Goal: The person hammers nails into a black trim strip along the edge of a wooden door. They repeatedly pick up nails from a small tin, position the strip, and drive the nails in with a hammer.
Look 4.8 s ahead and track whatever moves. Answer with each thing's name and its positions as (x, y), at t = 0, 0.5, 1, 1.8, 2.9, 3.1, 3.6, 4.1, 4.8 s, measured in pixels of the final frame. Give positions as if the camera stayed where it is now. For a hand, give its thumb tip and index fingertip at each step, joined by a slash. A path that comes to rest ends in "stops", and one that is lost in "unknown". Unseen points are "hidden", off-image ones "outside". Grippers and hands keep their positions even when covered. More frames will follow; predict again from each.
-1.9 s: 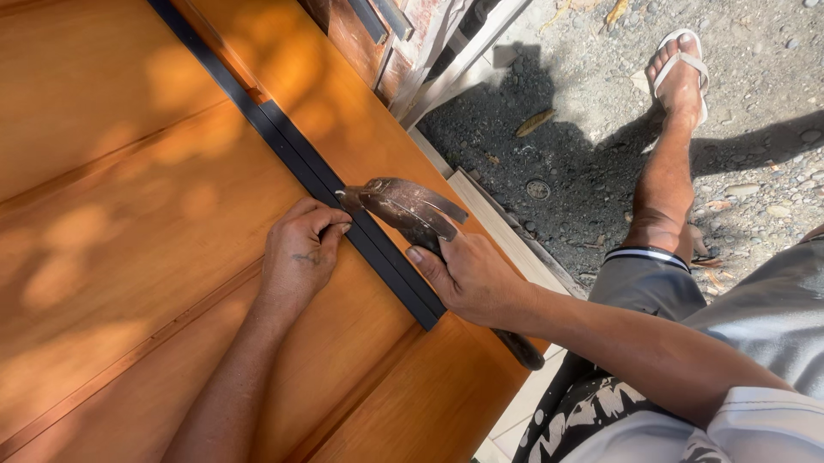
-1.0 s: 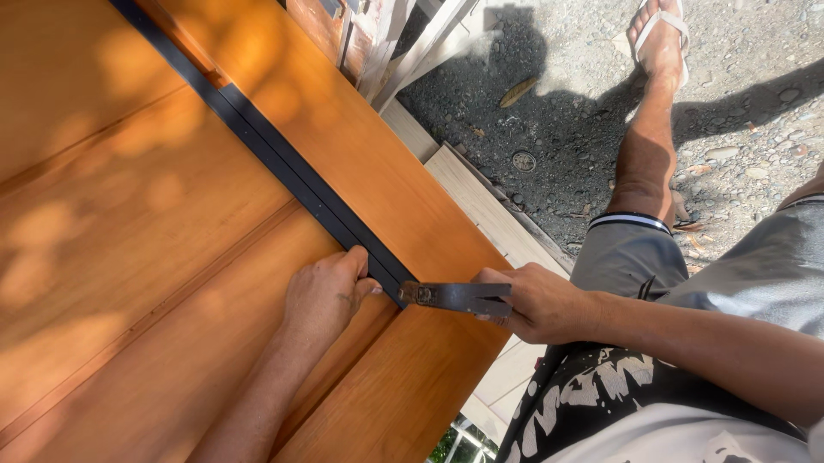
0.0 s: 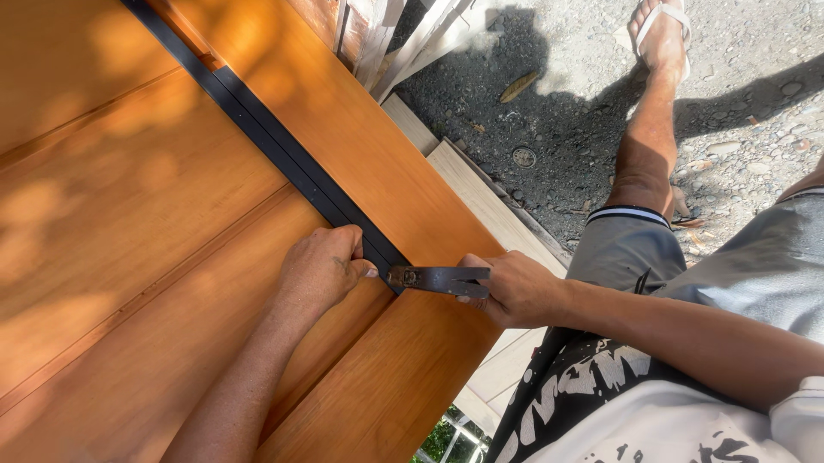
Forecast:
claw hammer: (448, 282) (459, 289) (397, 342) (384, 339) (407, 271) (402, 272) (401, 170) (383, 193) (365, 191)
left hand: (377, 273)/(356, 267) (359, 264)/(343, 258) (352, 241)/(326, 234) (353, 240)/(327, 236) (283, 166)/(267, 151) (284, 160)/(265, 146) (284, 162)/(280, 120) stops
right hand: (466, 297)/(469, 288) (479, 303)/(474, 269) (434, 377)/(420, 321) (417, 374)/(410, 323) (440, 293)/(429, 253) (432, 288)/(416, 249) (410, 197)/(405, 197) (396, 218)/(401, 213) (390, 216)/(392, 203)

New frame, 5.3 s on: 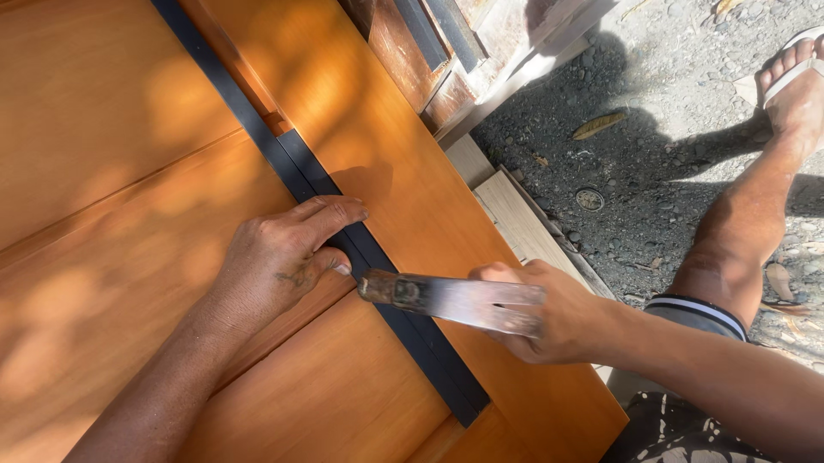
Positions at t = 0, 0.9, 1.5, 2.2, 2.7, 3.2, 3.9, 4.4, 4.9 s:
claw hammer: (457, 302) (488, 322) (467, 299) (467, 300) (443, 311) outside outside hidden hidden
left hand: (353, 266)/(363, 211) (350, 265)/(361, 208) (345, 257)/(359, 204) (347, 254)/(359, 196) (345, 266)/(359, 207) (342, 281)/(349, 217) outside outside outside
right hand: (487, 322)/(474, 299) (485, 328)/(479, 298) (474, 322)/(470, 312) (465, 315)/(463, 294) (463, 329)/(464, 305) (810, 372)/(813, 351) unknown

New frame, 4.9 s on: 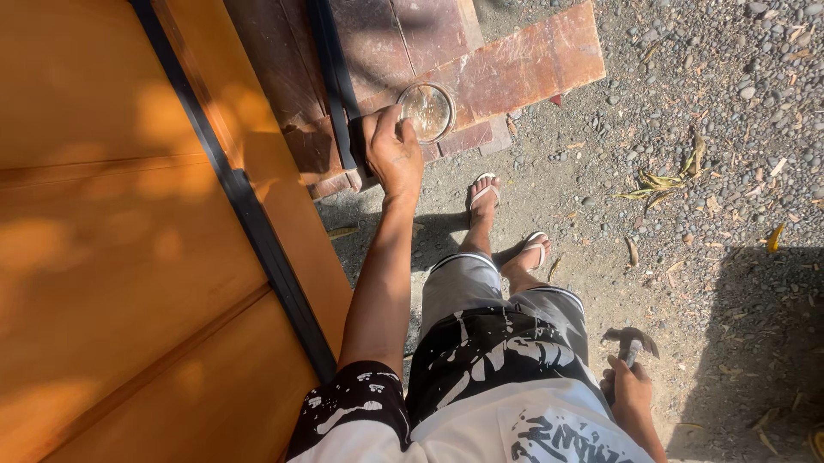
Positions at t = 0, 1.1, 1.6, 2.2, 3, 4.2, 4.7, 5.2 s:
claw hammer: (630, 354) (613, 352) (601, 393) (509, 374) (425, 367) (402, 373) (406, 366) (364, 369)
small nail: hidden hidden (488, 246) (355, 371) (346, 374) (342, 371) (344, 371) hidden
left hand: (411, 121)/(401, 103) (420, 107)/(416, 104) (479, 247)/(489, 235) (349, 370)/(353, 367) (342, 369)/(345, 370) (337, 373)/(344, 371) (339, 371)/(343, 358) (337, 365)/(342, 342)
right hand: (610, 355)/(613, 359) (592, 350)/(595, 353) (589, 377)/(592, 376) (507, 377)/(498, 371) (431, 391)/(423, 377) (400, 395)/(392, 376) (412, 389)/(404, 379) (376, 393)/(371, 378)

